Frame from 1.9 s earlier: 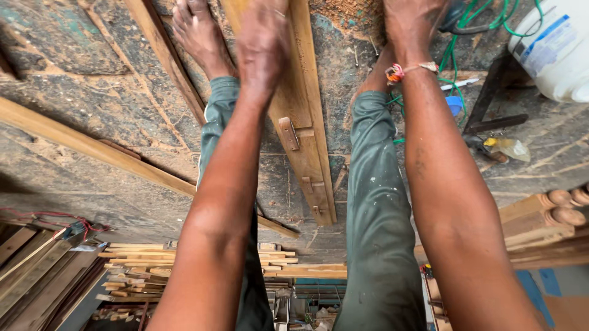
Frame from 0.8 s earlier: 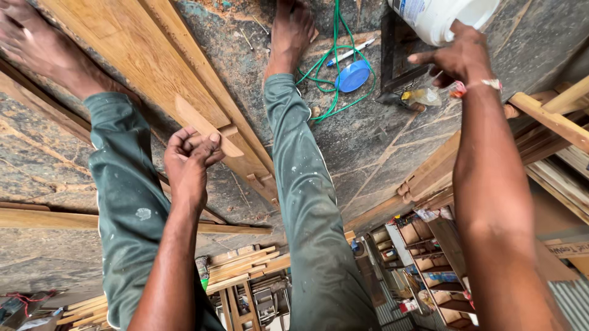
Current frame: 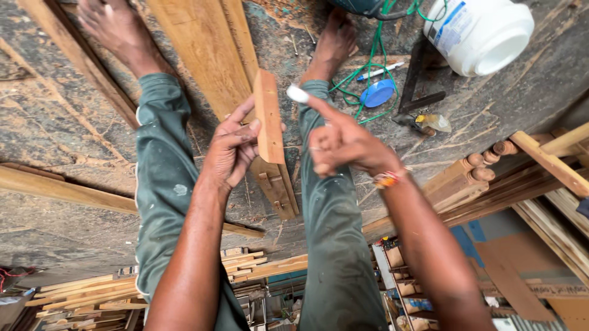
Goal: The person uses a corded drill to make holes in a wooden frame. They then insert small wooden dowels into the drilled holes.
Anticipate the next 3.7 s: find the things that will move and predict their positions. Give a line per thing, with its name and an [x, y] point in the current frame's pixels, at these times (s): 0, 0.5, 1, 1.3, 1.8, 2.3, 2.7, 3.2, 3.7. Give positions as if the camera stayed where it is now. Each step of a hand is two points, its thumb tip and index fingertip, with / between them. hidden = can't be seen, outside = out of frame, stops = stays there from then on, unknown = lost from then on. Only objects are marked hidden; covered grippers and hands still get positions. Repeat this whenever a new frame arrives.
small wooden block with holes: [269, 117] [263, 111] [268, 115] [265, 112] [260, 107] [263, 108] [264, 109] [257, 102] [255, 101]
left hand: [256, 126]/[260, 96] [249, 120]/[252, 89] [254, 124]/[258, 93] [247, 125]/[256, 88] [245, 123]/[250, 85] [247, 122]/[252, 87] [249, 119]/[255, 87] [245, 120]/[246, 83] [241, 119]/[244, 82]
right hand: [326, 162]/[308, 95] [281, 199]/[273, 107] [301, 187]/[276, 158] [297, 142]/[272, 79] [294, 204]/[266, 156] [286, 148]/[259, 79] [289, 134]/[258, 74] [285, 190]/[258, 123] [280, 185]/[266, 123]

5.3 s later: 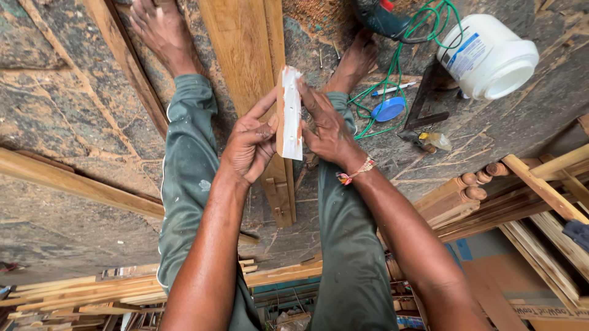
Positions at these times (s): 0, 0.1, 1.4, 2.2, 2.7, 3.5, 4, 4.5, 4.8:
small wooden block with holes: [290, 113] [294, 115] [214, 23] [226, 24] [225, 15] [241, 5] outside outside outside
teal corded drill: [382, 18] [382, 18] outside [261, 146] [251, 139] [234, 106] [158, 52] [147, 56] [146, 57]
left hand: [275, 127]/[282, 89] [279, 128]/[284, 93] [228, 50]/[201, 40] [239, 50]/[216, 44] [237, 42]/[211, 33] [250, 35]/[230, 29] [232, 3]/outside [231, 0]/[219, 6] outside/[219, 1]
right hand: [295, 124]/[297, 80] [313, 123]/[301, 88] outside [251, 168]/[295, 98] [243, 160]/[288, 94] [242, 121]/[283, 78] [220, 65]/[244, 43] [212, 65]/[238, 47] [212, 64]/[238, 48]

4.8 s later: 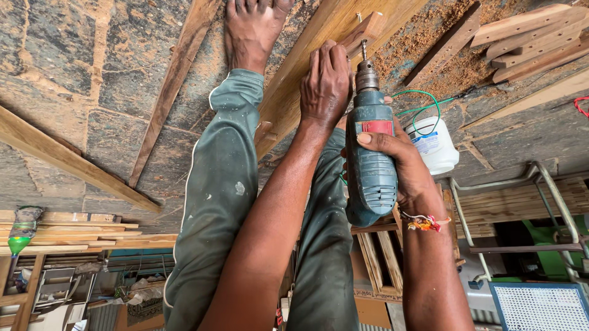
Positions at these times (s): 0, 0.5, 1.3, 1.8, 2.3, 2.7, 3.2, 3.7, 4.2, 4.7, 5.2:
small wooden block with holes: [363, 34] [362, 32] [347, 31] [356, 26] stops
teal corded drill: [373, 149] [372, 145] [372, 145] [379, 148] [393, 137] [390, 141] [389, 139] [390, 136] [390, 132] [386, 125] [384, 120]
left hand: [345, 56]/[337, 54] [345, 57]/[336, 54] [333, 46]/[332, 37] [418, 192]/[416, 155] [440, 180]/[435, 153] [434, 169]/[428, 147] [425, 168]/[424, 149] [425, 167]/[425, 147] [422, 159]/[423, 137] [416, 152]/[417, 131] [418, 144]/[417, 126]
right hand: [363, 138]/[360, 117] [364, 134]/[358, 117] [382, 118]/[358, 118] [411, 124]/[380, 111] [367, 194]/[374, 185] [375, 197]/[382, 189] [369, 191]/[376, 186] [371, 189]/[377, 185] [376, 184]/[380, 175] [376, 177]/[382, 170] [376, 175]/[385, 160]

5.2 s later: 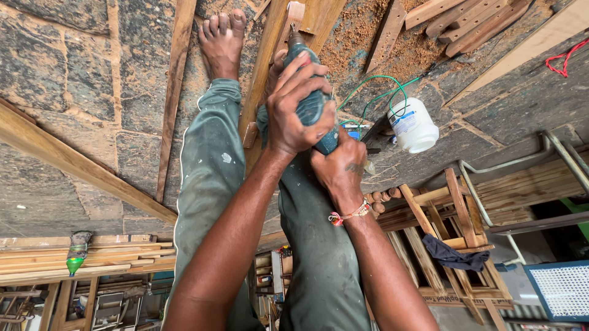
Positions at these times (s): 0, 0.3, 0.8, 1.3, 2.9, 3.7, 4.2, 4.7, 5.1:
teal corded drill: [310, 94] [310, 95] [307, 96] [305, 100] [287, 142] [272, 151] [278, 158] [275, 176] [275, 177]
small metal screw: hidden hidden hidden hidden hidden hidden [255, 73] [265, 89] [267, 90]
right hand: [321, 141]/[329, 129] [320, 141]/[328, 134] [315, 147]/[328, 130] [316, 142]/[325, 138] [275, 171]/[279, 172] [264, 179]/[273, 171] [270, 192]/[277, 191] [271, 213]/[281, 205] [268, 213]/[275, 210]

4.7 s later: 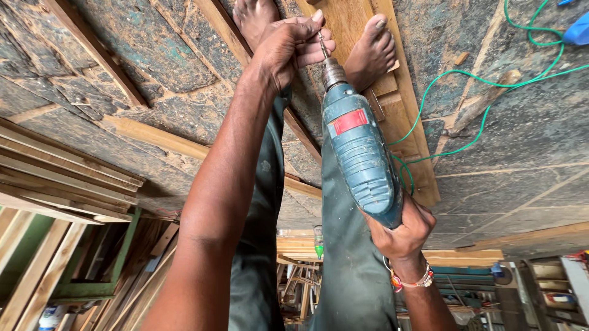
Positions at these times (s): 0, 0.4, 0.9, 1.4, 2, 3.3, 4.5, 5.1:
teal corded drill: [360, 147] [359, 148] [355, 145] [342, 117] [332, 91] [319, 81] [321, 67] [314, 68]
small metal screw: [320, 35] [321, 35] [323, 34] [321, 14] hidden outside stops
left hand: [317, 17]/[319, 24] [316, 19]/[321, 23] [323, 17]/[328, 24] [311, 12]/[325, 7] outside/[324, 1] [342, 98]/[331, 77] [338, 82]/[329, 63] [328, 78]/[320, 57]
right hand: [365, 203]/[379, 189] [360, 203]/[369, 197] [357, 200]/[374, 189] [343, 175]/[360, 173] [331, 152]/[349, 152] [336, 145]/[347, 136] [344, 130]/[358, 117] [342, 129]/[356, 112]

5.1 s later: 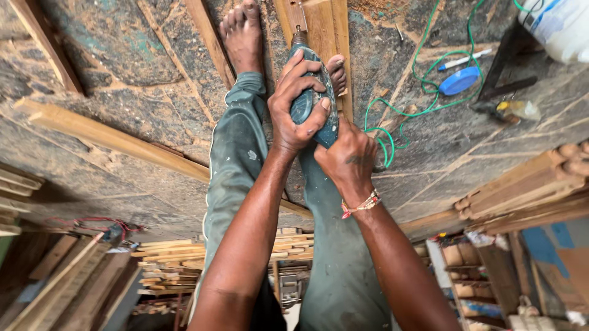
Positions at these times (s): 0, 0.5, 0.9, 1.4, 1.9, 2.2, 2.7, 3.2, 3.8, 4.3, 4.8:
teal corded drill: [311, 94] [313, 96] [320, 108] [322, 127] [320, 123] [325, 137] [321, 142] [325, 133] [314, 101] [313, 98] [312, 94]
small metal screw: hidden hidden hidden hidden hidden hidden [283, 43] [291, 39] [294, 22] [294, 22] [296, 9]
left hand: [328, 104]/[321, 89] [327, 108]/[322, 92] [319, 109]/[321, 92] [352, 45]/[348, 45] [351, 36]/[347, 34] [274, 35]/[276, 28] [279, 34]/[285, 35] [287, 29]/[295, 29] [288, 18]/[298, 25] [286, 21]/[295, 24] [318, 85]/[317, 62]
right hand: [323, 139]/[334, 127] [321, 142]/[333, 132] [318, 157]/[331, 145] [320, 163]/[333, 154] [318, 161]/[330, 151] [330, 173]/[340, 169] [331, 185]/[340, 177] [327, 179]/[341, 172] [315, 151]/[329, 149] [314, 149]/[327, 146] [311, 143]/[320, 138]

